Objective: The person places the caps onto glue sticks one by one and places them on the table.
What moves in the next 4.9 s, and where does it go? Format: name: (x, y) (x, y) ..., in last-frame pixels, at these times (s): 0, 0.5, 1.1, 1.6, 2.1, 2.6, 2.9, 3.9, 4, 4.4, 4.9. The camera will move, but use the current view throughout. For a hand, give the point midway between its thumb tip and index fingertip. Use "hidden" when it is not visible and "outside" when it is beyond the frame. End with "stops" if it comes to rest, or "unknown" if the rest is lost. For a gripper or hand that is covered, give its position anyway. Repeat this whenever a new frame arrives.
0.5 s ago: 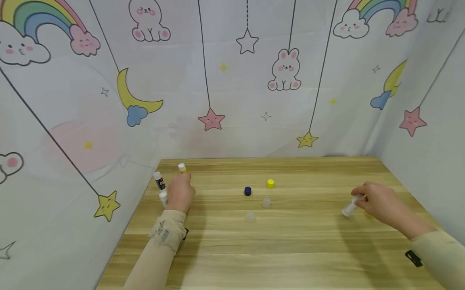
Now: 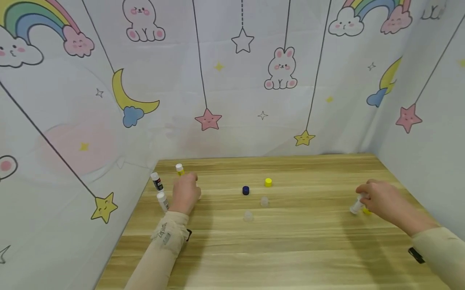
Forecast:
white glue stick: (358, 205) (362, 206) (362, 206) (364, 206) (368, 205) stops
white glue stick: hidden (206, 193) (211, 191) (213, 188) (214, 185) (216, 184) (218, 184) (224, 184) stops
left hand: (194, 182) (203, 184) (208, 184) (211, 176) (213, 178) (215, 182) (217, 179) (224, 183) stops
right hand: (352, 197) (354, 197) (354, 198) (354, 197) (352, 193) (336, 185) (318, 187) (259, 196) (258, 196) stops

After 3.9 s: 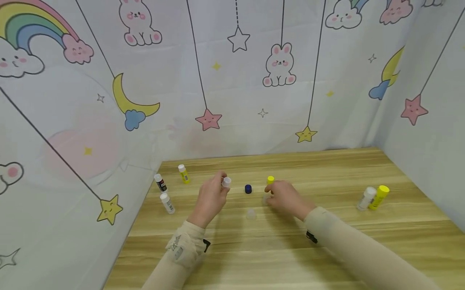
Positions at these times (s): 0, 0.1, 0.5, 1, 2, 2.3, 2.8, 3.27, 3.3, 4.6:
white glue stick: (225, 184) (226, 184) (226, 184) (226, 185) (230, 183) (231, 184) (233, 184) (234, 184) (235, 184) (242, 186)
clear plastic cap: (266, 199) (266, 199) (265, 198) (265, 198) (277, 192) (280, 191) (281, 185) (281, 181) (281, 181) (268, 179)
left hand: (225, 182) (225, 183) (226, 184) (225, 184) (229, 183) (231, 184) (233, 184) (234, 185) (234, 185) (242, 186)
right hand: (261, 194) (260, 194) (258, 197) (259, 197) (268, 193) (271, 192) (272, 185) (273, 182) (273, 182) (261, 178)

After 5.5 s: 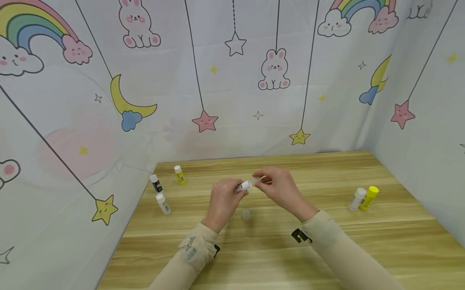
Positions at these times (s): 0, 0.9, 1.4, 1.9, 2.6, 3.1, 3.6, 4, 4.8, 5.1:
white glue stick: (243, 186) (243, 188) (244, 189) (244, 190) (245, 190) (247, 190) (248, 189) (246, 193) (251, 198) (256, 199)
clear plastic cap: (256, 180) (253, 182) (254, 183) (254, 185) (253, 186) (253, 186) (254, 186) (254, 189) (261, 191) (266, 192)
left hand: (243, 187) (243, 188) (244, 190) (244, 191) (245, 191) (246, 191) (248, 191) (241, 190) (220, 188) (213, 188)
right hand: (249, 180) (247, 182) (247, 182) (247, 183) (246, 184) (247, 184) (248, 185) (247, 186) (254, 190) (257, 192)

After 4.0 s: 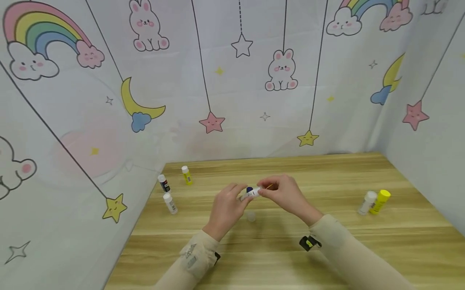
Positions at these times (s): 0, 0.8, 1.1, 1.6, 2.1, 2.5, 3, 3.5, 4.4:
white glue stick: (251, 194) (256, 199) (262, 201) (273, 202) (285, 201) (291, 203) (299, 202) (306, 203) (326, 205)
clear plastic cap: (260, 190) (267, 193) (272, 194) (282, 195) (293, 194) (299, 195) (307, 194) (314, 195) (333, 196)
left hand: (246, 192) (226, 189) (219, 189) (212, 186) (201, 187) (195, 188) (186, 188) (179, 190) (171, 189)
right hand: (253, 188) (260, 192) (263, 194) (273, 195) (284, 195) (289, 195) (296, 195) (304, 196) (322, 198)

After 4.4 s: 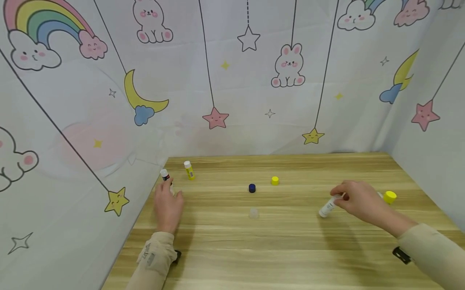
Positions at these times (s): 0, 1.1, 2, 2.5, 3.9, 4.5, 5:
white glue stick: (330, 205) (347, 204) (357, 204) stops
white glue stick: (172, 191) (171, 195) (173, 193) (176, 190) (190, 181) (196, 175) (196, 174)
clear plastic cap: (338, 197) (355, 196) (363, 196) stops
left hand: (174, 184) (172, 190) (171, 194) (173, 191) (187, 183) (192, 176) (194, 174)
right hand: (326, 198) (342, 196) (351, 196) (354, 195) (350, 190) (330, 181) (305, 183)

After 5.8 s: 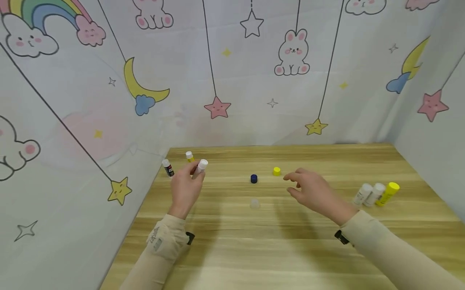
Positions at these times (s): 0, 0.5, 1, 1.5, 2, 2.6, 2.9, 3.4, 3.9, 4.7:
white glue stick: (201, 168) (203, 170) (206, 170) (209, 172) (211, 173) (212, 174) (213, 174) (214, 173) (218, 171) (226, 171)
clear plastic cap: (255, 203) (255, 203) (255, 203) (255, 203) (256, 203) (256, 197) (257, 195) (260, 188) (263, 183) (266, 177)
left hand: (200, 167) (203, 168) (206, 170) (209, 171) (211, 173) (212, 174) (212, 173) (214, 172) (217, 170) (225, 170)
right hand: (281, 185) (266, 189) (252, 196) (247, 203) (249, 203) (250, 197) (250, 195) (252, 190) (255, 183) (257, 177)

